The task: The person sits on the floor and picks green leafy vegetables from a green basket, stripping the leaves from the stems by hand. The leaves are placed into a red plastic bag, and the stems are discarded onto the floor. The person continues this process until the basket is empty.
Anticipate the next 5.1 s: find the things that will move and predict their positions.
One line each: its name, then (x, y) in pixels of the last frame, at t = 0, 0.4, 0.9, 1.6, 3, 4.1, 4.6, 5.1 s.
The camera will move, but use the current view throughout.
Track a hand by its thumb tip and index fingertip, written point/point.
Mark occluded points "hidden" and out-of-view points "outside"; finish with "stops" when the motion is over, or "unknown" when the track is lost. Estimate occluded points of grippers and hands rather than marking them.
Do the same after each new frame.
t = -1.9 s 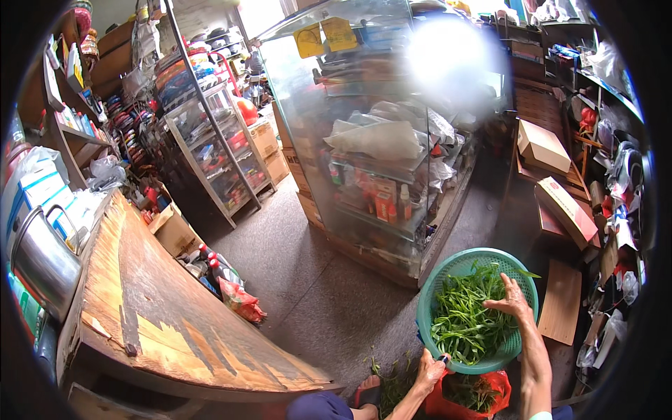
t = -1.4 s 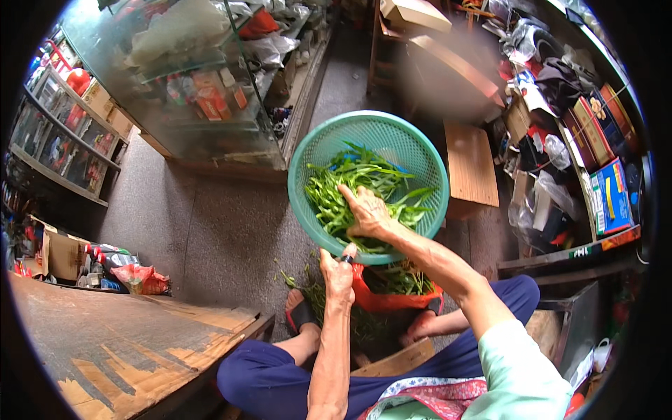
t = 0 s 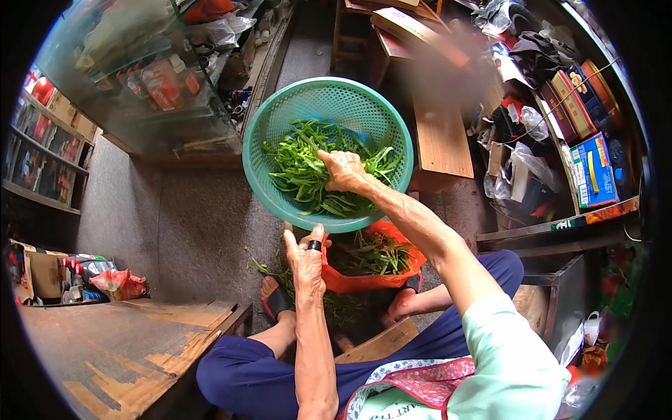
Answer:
green plastic colander basket: (328, 154) (328, 154) (328, 154) (328, 154) (328, 154) (326, 178) stops
red plastic bag: (371, 259) (374, 272) (369, 274) (387, 272) (365, 278) stops
large bunch of leafy greens: (326, 170) (324, 120) (404, 152) (371, 262) (369, 273) stops
small handful of leafy greens: hidden hidden hidden (328, 144) (309, 141) (334, 199) (338, 206) (337, 201)
left hand: (324, 231)/(297, 218) (329, 277)/(329, 278) (329, 272)/(320, 252) (349, 285)/(342, 255) (309, 230)/(322, 242) (332, 256)/(330, 252) (336, 257)/(325, 249) (336, 252)/(329, 246)
right hand: (330, 184)/(323, 156) (334, 138)/(345, 111) (380, 200)/(397, 169) (351, 272)/(343, 264) (312, 142)/(319, 125) (333, 209)/(332, 192) (300, 149)/(306, 140) (362, 205)/(359, 179)

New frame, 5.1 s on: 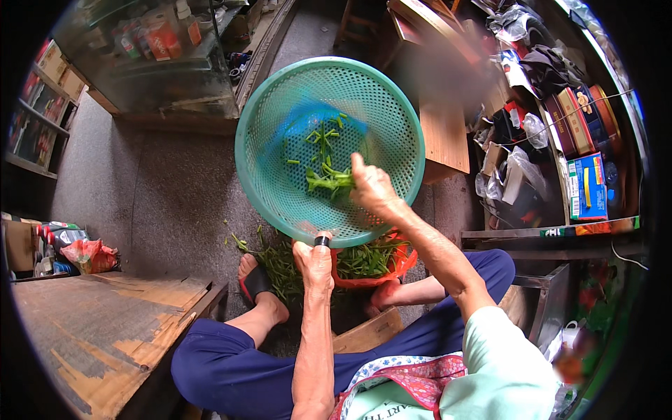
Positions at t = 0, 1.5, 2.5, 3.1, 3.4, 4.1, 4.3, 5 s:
red plastic bag: (373, 262) (373, 262) (373, 262) (388, 276) (392, 282) (387, 287) (401, 287) (383, 289)
small handful of leafy greens: (332, 178) (336, 155) (363, 152) (355, 269) (347, 273) (350, 269) (350, 269) hidden
left hand: (327, 233)/(320, 226) (325, 232)/(316, 226) (324, 226)/(317, 222) (327, 272)/(311, 242) (330, 286)/(313, 254) (326, 282)/(310, 251) (339, 281)/(326, 249) (358, 287)/(353, 267)
right hand: (357, 186)/(356, 159) (348, 146)/(350, 144) (369, 155)/(373, 153) (374, 275)/(377, 265) (347, 254)/(348, 246) (365, 254)/(367, 239) (318, 283)/(313, 258) (369, 208)/(356, 212)

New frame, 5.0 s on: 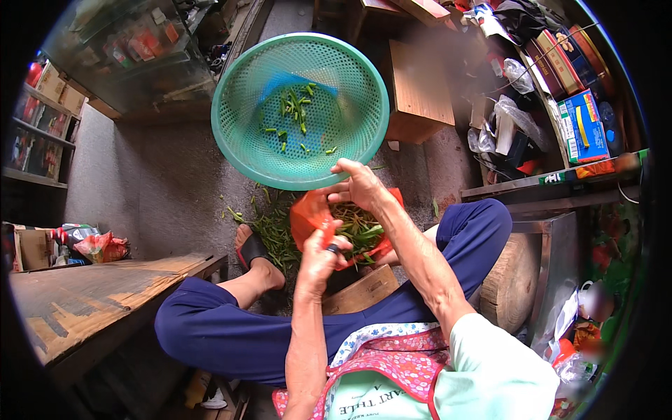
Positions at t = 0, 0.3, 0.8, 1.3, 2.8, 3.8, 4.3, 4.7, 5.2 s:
green plastic colander basket: (300, 111) (279, 142) (255, 238) (273, 177) (321, 89) stops
red plastic bag: (344, 226) (342, 233) (389, 208) (339, 218) (346, 218) (352, 211) (340, 210) (337, 215) (350, 216)
blue fabric bag: hidden (279, 160) (279, 160) (279, 160) (246, 156) (427, 91) (431, 99) stops
left hand: (338, 241)/(333, 223) (358, 252)/(354, 246) (340, 259)/(337, 250) (361, 249)/(359, 236) (342, 254)/(345, 243) (291, 208)/(290, 198) (290, 212)/(286, 203) (289, 212)/(286, 204) (304, 221)/(308, 219)
right hand: (338, 160)/(332, 168) (357, 200)/(369, 163) (352, 229)/(355, 201) (376, 191)/(402, 150) (260, 205)/(260, 201) (421, 103)/(416, 123) (347, 199)/(348, 197) (356, 195)/(351, 191) (276, 213)/(273, 193)

